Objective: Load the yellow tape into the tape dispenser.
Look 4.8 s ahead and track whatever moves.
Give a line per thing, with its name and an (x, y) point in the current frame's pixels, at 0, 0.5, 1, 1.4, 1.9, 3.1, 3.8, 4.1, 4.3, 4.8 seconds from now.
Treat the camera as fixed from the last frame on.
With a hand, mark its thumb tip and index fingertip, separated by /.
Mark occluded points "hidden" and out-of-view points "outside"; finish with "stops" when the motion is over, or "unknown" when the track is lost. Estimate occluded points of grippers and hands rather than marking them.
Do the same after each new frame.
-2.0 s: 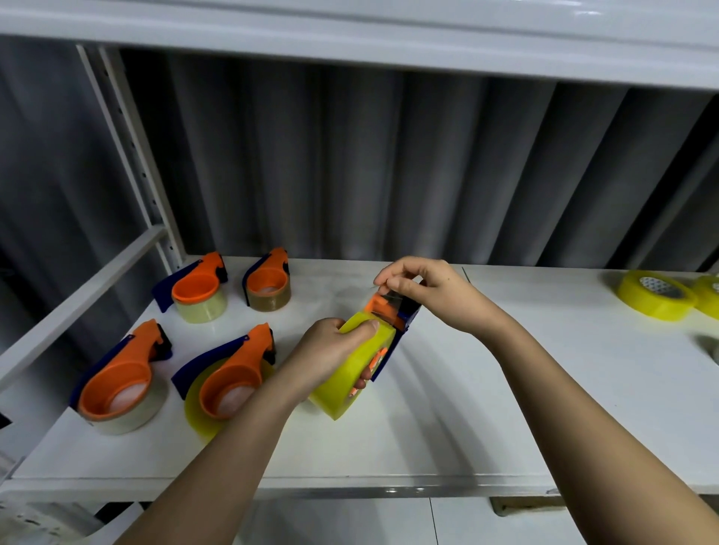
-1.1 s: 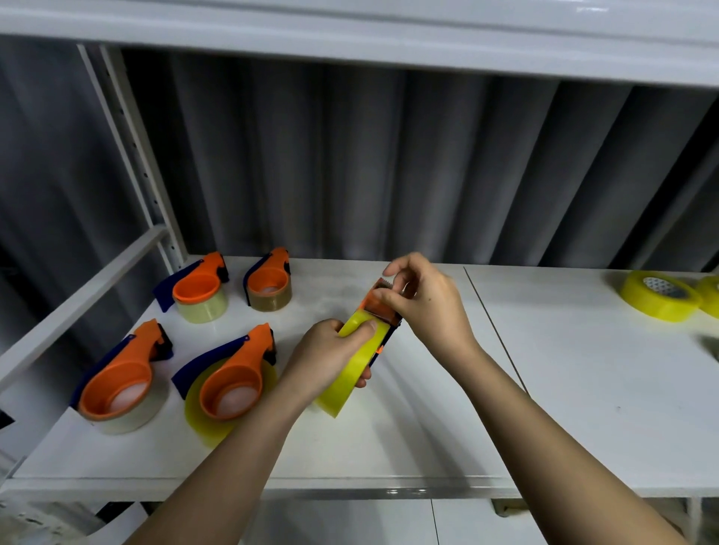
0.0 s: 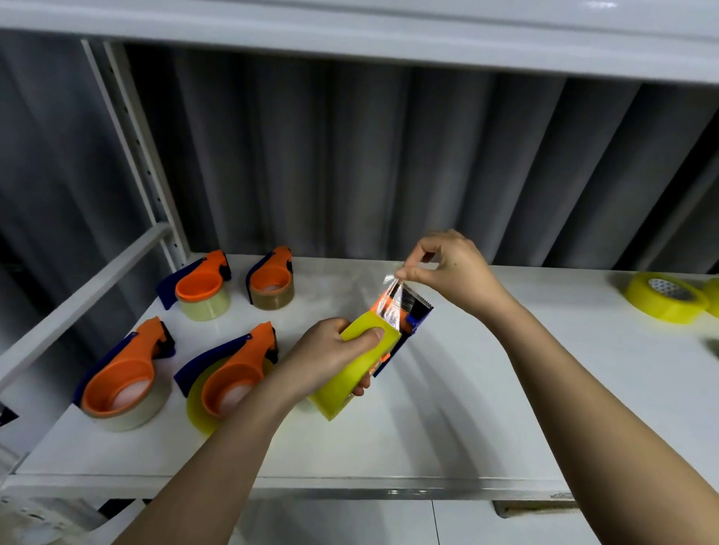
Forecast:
orange and blue dispenser with yellow tape: (365, 352) (365, 362) (362, 366) (358, 363) (359, 360) (374, 359) (379, 376) (376, 376) (374, 380) (380, 391)
left hand: (381, 328)/(373, 349) (386, 327)/(379, 339) (364, 329)/(366, 342) (362, 325)/(361, 335) (374, 323)/(373, 337) (381, 338)/(371, 362) (389, 355)/(383, 371) (387, 361)/(376, 377) (384, 357)/(375, 375) (388, 375)/(378, 391)
right hand: (393, 272)/(407, 273) (395, 276)/(405, 277) (392, 275)/(400, 274) (395, 277)/(404, 276) (410, 281)/(414, 285) (425, 291)/(434, 299) (426, 299)/(432, 301) (432, 306)/(439, 311) (437, 307)/(444, 310) (441, 322)/(446, 332)

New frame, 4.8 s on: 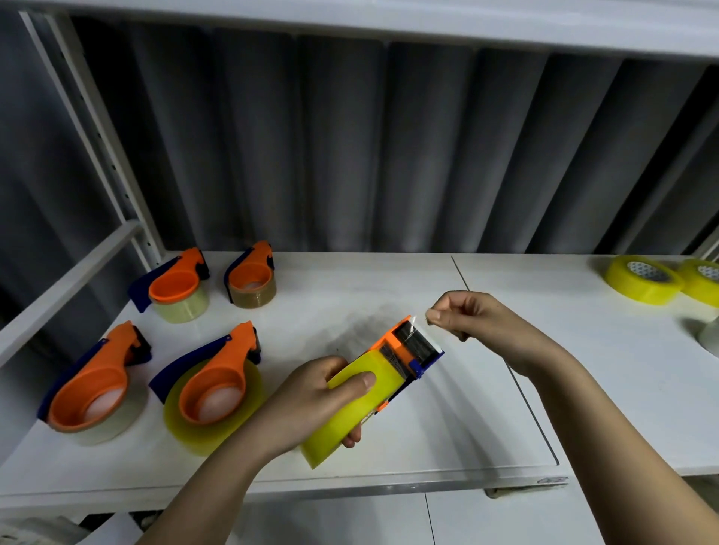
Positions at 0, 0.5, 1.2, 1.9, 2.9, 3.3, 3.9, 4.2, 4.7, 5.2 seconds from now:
left hand: (372, 374)/(363, 390) (373, 385)/(374, 410) (375, 373)/(371, 384) (366, 359)/(374, 361) (388, 269)/(393, 277) (385, 271)/(388, 279) (384, 270)/(388, 271) stops
right hand: (426, 316)/(430, 325) (420, 323)/(432, 331) (425, 300)/(438, 308) (418, 288)/(417, 311) (408, 236)/(411, 269) (401, 259)/(404, 267) (403, 251)/(398, 256) (395, 258)/(397, 263) (397, 267)/(392, 275) (396, 264)/(391, 275)

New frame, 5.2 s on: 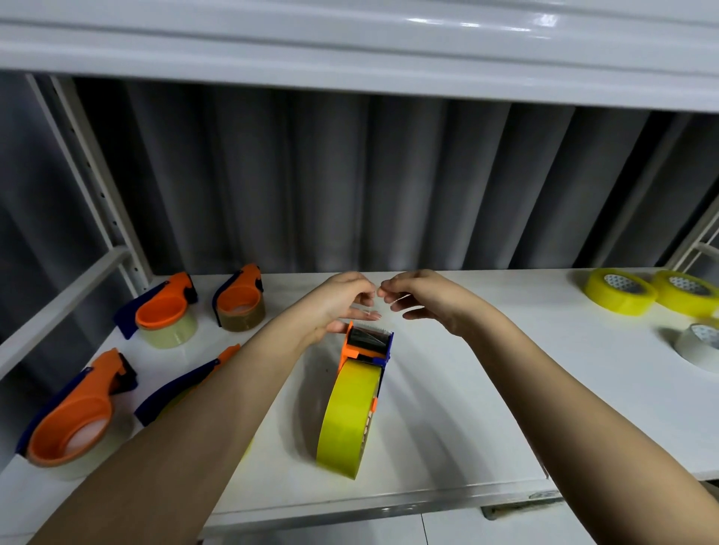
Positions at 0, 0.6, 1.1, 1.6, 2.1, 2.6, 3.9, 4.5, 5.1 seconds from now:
left hand: (375, 289)/(376, 292) (364, 290)/(361, 297) (364, 292)/(362, 299) (365, 282)/(366, 293) (363, 294)/(365, 298) (356, 295)/(355, 301) (356, 304)/(354, 305) (358, 298)/(352, 305) (347, 356)/(349, 387)
right hand: (381, 284)/(376, 295) (392, 291)/(386, 278) (379, 290)/(383, 291) (377, 293)/(376, 298) (375, 305)/(375, 300) (377, 280)/(365, 285) (357, 294)/(360, 304) (360, 297)/(359, 307) (372, 310)/(369, 320)

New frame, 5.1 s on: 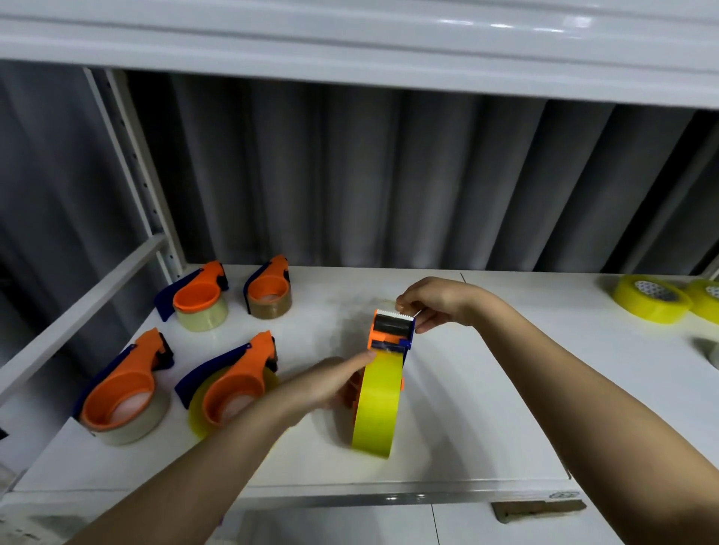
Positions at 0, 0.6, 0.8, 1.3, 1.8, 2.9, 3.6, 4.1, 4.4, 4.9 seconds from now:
orange and blue dispenser with yellow tape: (382, 384) (375, 364) (373, 357) (374, 354) (374, 355) (378, 345) (378, 344) (380, 344) (376, 337) (371, 323)
left hand: (376, 344)/(376, 375) (371, 349)/(382, 357) (370, 340)/(377, 348) (363, 325)/(375, 332) (371, 318)/(383, 329) (377, 305)/(394, 318) (380, 301)/(400, 314) (387, 302)/(406, 320) (388, 304)/(405, 319) (381, 288)/(383, 309)
right hand: (399, 303)/(396, 312) (410, 306)/(413, 311) (412, 302)/(417, 309) (407, 280)/(394, 277) (424, 276)/(388, 290) (422, 279)/(391, 287) (405, 280)/(400, 274) (437, 272)/(406, 282) (417, 289)/(412, 290) (388, 308)/(384, 301)

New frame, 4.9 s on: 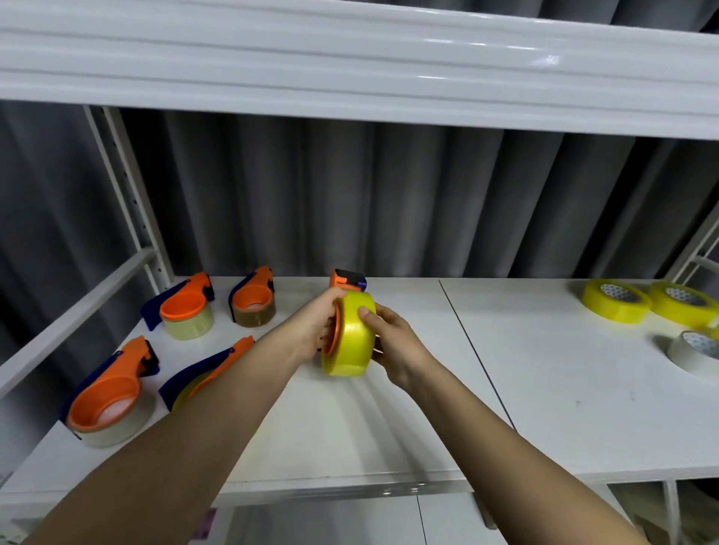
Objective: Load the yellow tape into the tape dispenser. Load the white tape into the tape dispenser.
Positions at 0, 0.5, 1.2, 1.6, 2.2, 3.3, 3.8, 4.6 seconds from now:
orange and blue dispenser with yellow tape: (348, 326) (328, 322) (322, 344) (324, 347) (333, 355) (320, 362) stops
orange and blue dispenser with white tape: (110, 398) (110, 398) (110, 398) (110, 398) (110, 398) (76, 379) (203, 296) (326, 303)
left hand: (353, 291)/(357, 312) (361, 350)/(345, 308) (340, 379)/(340, 347) (344, 382)/(344, 349) (342, 354)/(327, 336) (136, 378)/(128, 373) (219, 288)/(229, 274) (317, 282)/(345, 292)
right hand: (359, 308)/(357, 303) (360, 308)/(350, 319) (346, 340)/(354, 360) (351, 343)/(359, 363) (358, 325)/(368, 329) (146, 374)/(161, 353) (216, 290)/(231, 276) (322, 313)/(341, 282)

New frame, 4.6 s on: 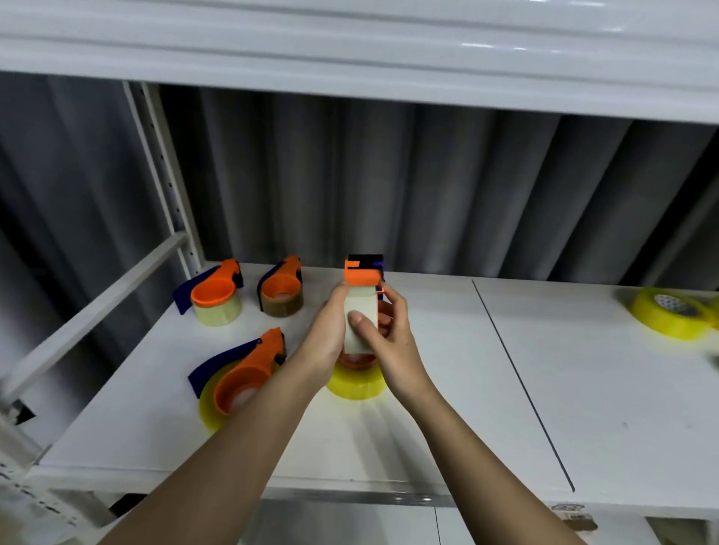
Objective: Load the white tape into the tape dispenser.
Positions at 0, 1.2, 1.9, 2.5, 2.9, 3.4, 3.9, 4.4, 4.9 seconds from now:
orange and blue dispenser with white tape: (362, 303) (341, 299) (344, 296) (344, 285) (352, 280) (358, 277) (358, 274) (349, 275) (357, 269)
left hand: (352, 279)/(381, 291) (335, 276)/(356, 280) (329, 273)/(359, 277) (328, 263)/(346, 265) (337, 266)/(354, 266) (336, 265)/(347, 268) (344, 277)/(362, 265) (332, 262)/(345, 258) (337, 254)/(348, 254)
right hand: (356, 313)/(377, 280) (347, 282)/(356, 272) (333, 286)/(366, 258) (351, 273)/(357, 261) (352, 280)/(355, 264) (341, 300)/(371, 250) (362, 279)/(375, 248) (340, 281)/(373, 239) (361, 269)/(380, 242)

